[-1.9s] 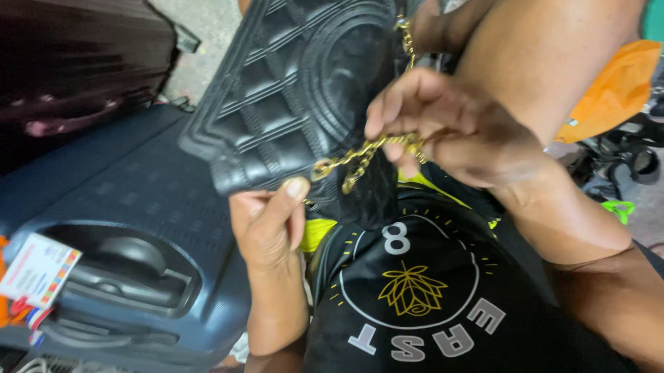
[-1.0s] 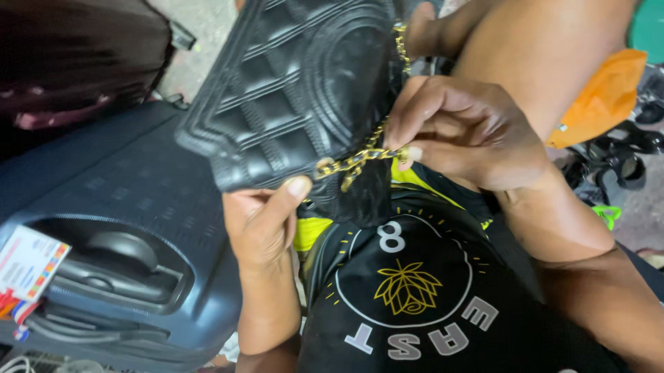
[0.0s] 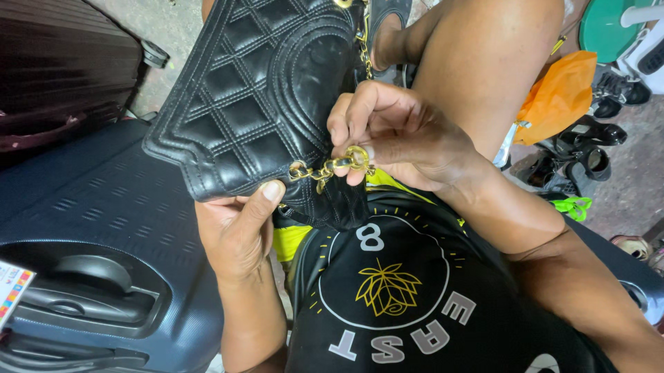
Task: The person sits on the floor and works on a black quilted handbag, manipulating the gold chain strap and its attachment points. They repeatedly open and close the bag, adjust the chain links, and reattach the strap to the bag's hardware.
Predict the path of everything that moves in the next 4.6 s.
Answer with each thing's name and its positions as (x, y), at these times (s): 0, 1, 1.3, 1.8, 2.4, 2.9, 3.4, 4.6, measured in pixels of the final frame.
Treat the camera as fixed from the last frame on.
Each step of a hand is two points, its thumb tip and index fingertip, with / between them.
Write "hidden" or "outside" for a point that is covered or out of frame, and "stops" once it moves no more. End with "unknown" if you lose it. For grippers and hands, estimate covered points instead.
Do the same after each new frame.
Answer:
black quilted handbag: (272, 104) (269, 120) (259, 119) (253, 117) (256, 118) (257, 114) (270, 114) (265, 110)
gold chain strap: (330, 168) (330, 163) (310, 162) (298, 156) (323, 152) (310, 161) (334, 159) (322, 160)
left hand: (276, 189)/(260, 171) (275, 190)/(261, 175) (244, 181)/(231, 152) (235, 176)/(224, 150) (276, 179)/(260, 162) (286, 179)/(275, 168) (293, 179)/(282, 166) (298, 178)/(288, 163)
right hand: (366, 153)/(364, 142) (370, 176)/(371, 138) (352, 166)/(355, 145) (328, 169)/(317, 144) (311, 174)/(316, 157) (310, 167)/(310, 148) (325, 186)/(327, 153) (324, 164)/(321, 152)

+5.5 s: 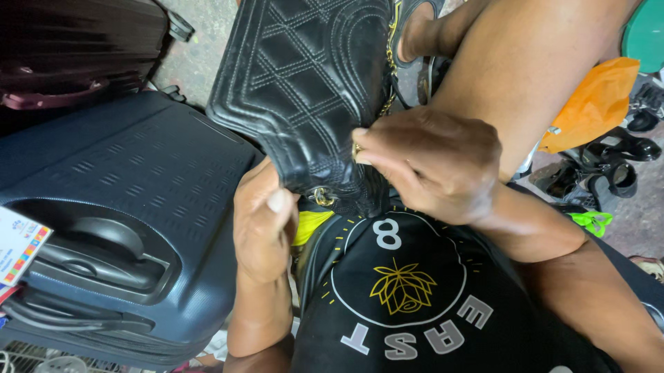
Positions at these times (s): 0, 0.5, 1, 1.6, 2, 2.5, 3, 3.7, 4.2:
black quilted handbag: (309, 93) (335, 88) (420, 77) (401, 88) (396, 91) (396, 96) (388, 91) (413, 85) (417, 86)
gold chain strap: (361, 148) (430, 170) (455, 154) (442, 158) (437, 170) (447, 177) (449, 172) (453, 165) (454, 157)
left hand: (282, 186)/(312, 154) (380, 192)/(381, 179) (482, 163)/(477, 133) (459, 161)/(446, 139) (437, 174)/(433, 162) (435, 171)/(432, 166) (436, 166)/(428, 160) (451, 139)/(436, 133) (465, 122)/(434, 131)
right hand: (352, 150)/(358, 127) (410, 206)/(414, 148) (466, 149)/(485, 112) (462, 144)/(478, 121) (457, 162)/(479, 126) (459, 172)/(477, 133) (447, 175)/(470, 125) (470, 152)/(489, 108) (477, 153)/(489, 116)

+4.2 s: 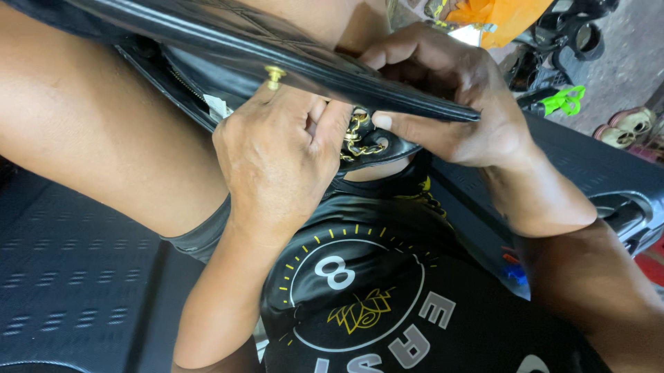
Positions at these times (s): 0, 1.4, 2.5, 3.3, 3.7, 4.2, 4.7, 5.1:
black quilted handbag: (265, 67) (270, 73) (265, 72) (258, 82) (253, 82) (245, 83) stops
gold chain strap: (355, 140) (358, 144) (355, 139) (354, 154) (358, 157) hidden hidden hidden
left hand: (349, 90)/(315, 118) (346, 115)/(322, 131) (358, 144)/(338, 125) (335, 138)/(337, 116) (342, 133)/(330, 129) (349, 150)/(330, 142) (344, 145)/(331, 139) (345, 148)/(337, 134)
right hand: (383, 122)/(379, 67) (377, 119)/(383, 74) (368, 117)/(377, 74) (364, 136)/(373, 80) (366, 143)/(369, 77) (362, 150)/(369, 81) (363, 150)/(365, 83) (362, 147)/(362, 84)

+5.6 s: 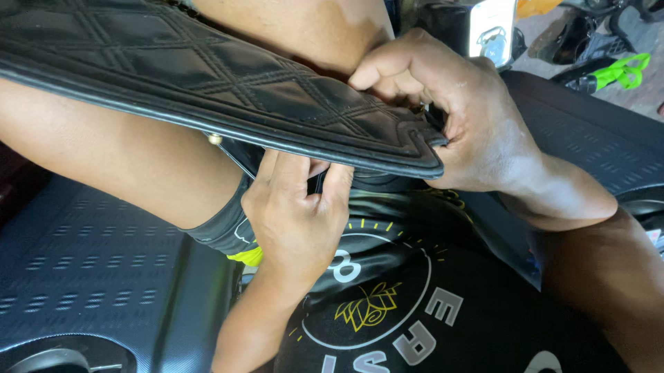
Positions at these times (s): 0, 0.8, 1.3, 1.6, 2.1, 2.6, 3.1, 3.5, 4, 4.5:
black quilted handbag: (233, 91) (220, 102) (227, 91) (230, 90) (239, 85) (231, 107) (195, 126) (188, 128) (183, 131) (191, 141)
gold chain strap: hidden (395, 109) hidden hidden hidden (401, 116) (345, 157) (334, 162) (301, 181) (310, 180)
left hand: (345, 149)/(331, 136) (328, 154)/(325, 146) (339, 147)/(324, 129) (341, 146)/(333, 129) (343, 141)/(339, 130) (341, 155)/(313, 132) (282, 195)/(226, 173) (255, 214)/(229, 182) (255, 191)/(226, 173) (263, 190)/(233, 175)
right hand: (362, 144)/(364, 83) (379, 173)/(356, 95) (381, 153)/(366, 100) (390, 164)/(374, 92) (392, 157)/(375, 78) (419, 128)/(391, 76) (318, 172)/(311, 158) (295, 177)/(295, 162) (267, 186)/(260, 175) (287, 180)/(280, 177)

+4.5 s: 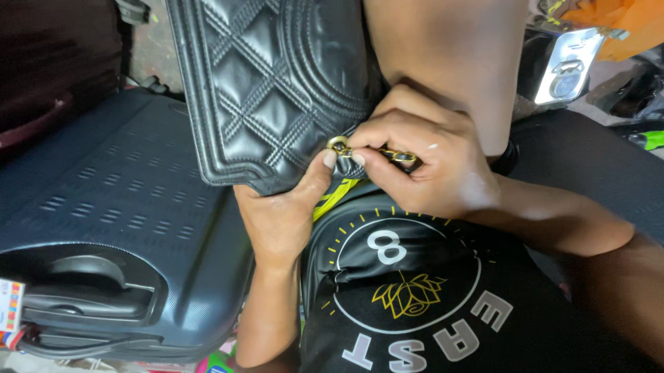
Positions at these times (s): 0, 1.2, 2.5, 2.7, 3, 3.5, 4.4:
black quilted handbag: (280, 88) (300, 84) (397, 12) (393, 22) (392, 19) (389, 12) (346, 24)
gold chain strap: (389, 155) (406, 131) (502, 104) (499, 114) (498, 114) (491, 105) hidden
left hand: (330, 157)/(303, 135) (326, 194)/(317, 186) (497, 76)/(486, 56) (489, 95)/(487, 59) (491, 87)/(485, 56) (469, 99)/(456, 77) (476, 112)/(458, 92)
right hand: (363, 151)/(361, 145) (384, 193)/(400, 110) (513, 87)/(516, 53) (514, 98)/(520, 40) (513, 95)/(507, 65) (538, 97)/(521, 65) (510, 95)/(490, 79)

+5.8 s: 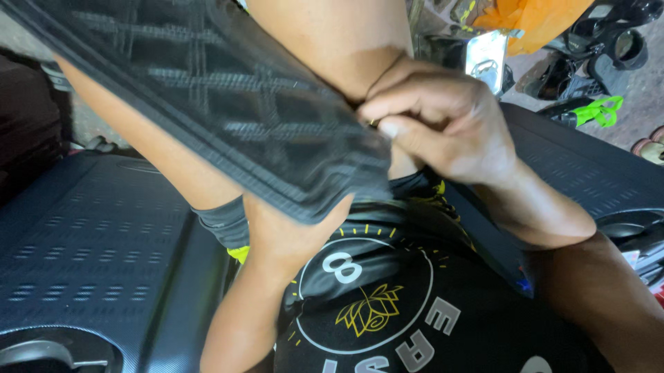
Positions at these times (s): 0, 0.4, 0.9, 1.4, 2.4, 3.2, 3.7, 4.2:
black quilted handbag: (228, 98) (176, 115) (173, 122) (178, 128) (200, 142) (212, 168) (211, 157) (224, 151)
gold chain strap: (371, 122) (320, 164) (303, 162) (266, 176) hidden (362, 180) (347, 191) hidden
left hand: (357, 187)/(333, 146) (262, 182)/(240, 156) (251, 157)/(226, 131) (251, 153)/(227, 128) (259, 153)/(236, 130) (264, 161)/(242, 139) (264, 158)/(243, 137) (328, 186)/(313, 159)
right hand: (383, 124)/(366, 117) (294, 172)/(279, 158) (283, 179)/(264, 150) (274, 185)/(253, 153) (303, 185)/(319, 183) (347, 225)/(359, 195) (354, 216)/(353, 177) (327, 226)/(355, 158)

